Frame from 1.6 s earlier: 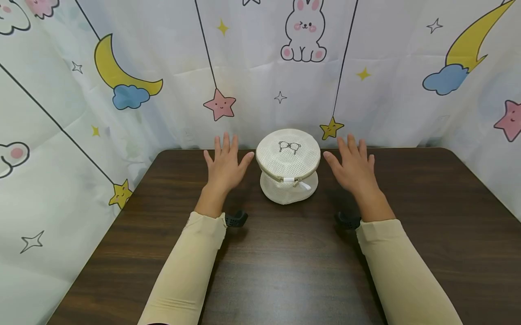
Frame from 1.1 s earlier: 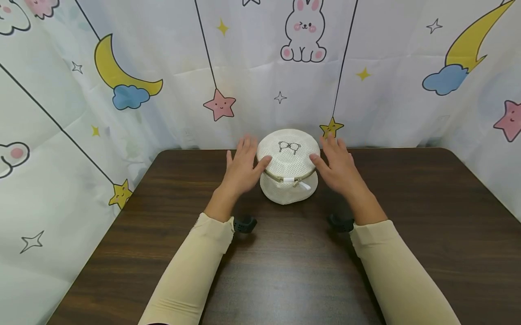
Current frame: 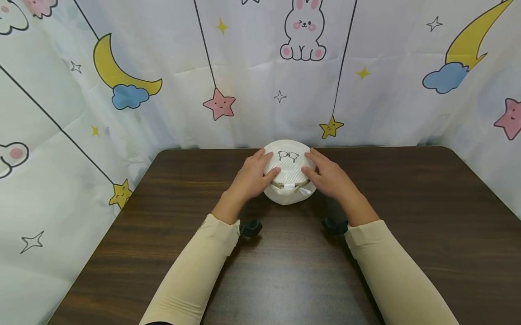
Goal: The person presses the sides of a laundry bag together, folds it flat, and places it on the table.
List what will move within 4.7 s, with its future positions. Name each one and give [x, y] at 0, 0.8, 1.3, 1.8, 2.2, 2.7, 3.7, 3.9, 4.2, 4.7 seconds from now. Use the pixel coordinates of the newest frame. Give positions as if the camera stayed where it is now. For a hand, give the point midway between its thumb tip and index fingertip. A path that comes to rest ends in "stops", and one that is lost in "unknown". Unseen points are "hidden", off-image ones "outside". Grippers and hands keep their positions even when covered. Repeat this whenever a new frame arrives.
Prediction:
white round mesh laundry bag: [289, 172] [290, 176] stops
left hand: [278, 161] [284, 173] [288, 177] [288, 181] [288, 182] [282, 179] [281, 183] [281, 186] [286, 183] [287, 180]
right hand: [306, 161] [307, 169] [303, 179] [302, 183] [301, 183] [309, 181] [308, 182] [308, 178] [305, 174] [308, 178]

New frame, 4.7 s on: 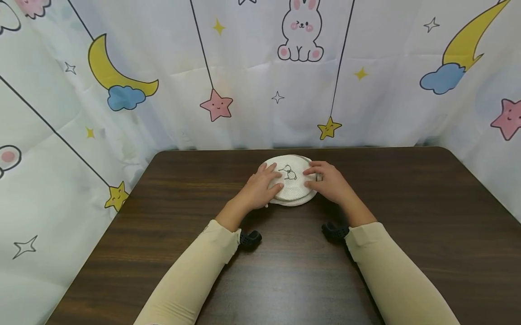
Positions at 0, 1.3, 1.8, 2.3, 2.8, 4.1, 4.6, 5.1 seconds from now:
left hand: [285, 181] [286, 185] [287, 186] [287, 186] [287, 184] [292, 172] [293, 172] [289, 175]
right hand: [307, 179] [302, 184] [300, 185] [299, 186] [299, 187] [292, 170] stops

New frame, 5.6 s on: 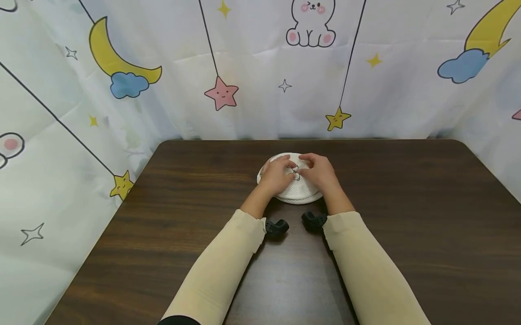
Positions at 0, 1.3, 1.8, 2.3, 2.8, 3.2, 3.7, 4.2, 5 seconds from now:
right hand: [301, 163] [297, 167] [307, 160] [308, 160] [306, 165] [306, 165] [308, 167] [311, 167] [311, 170]

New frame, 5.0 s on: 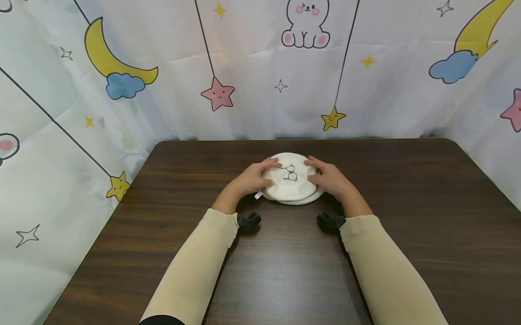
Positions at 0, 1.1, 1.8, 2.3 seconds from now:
left hand: [279, 175] [288, 178] [297, 169] unknown

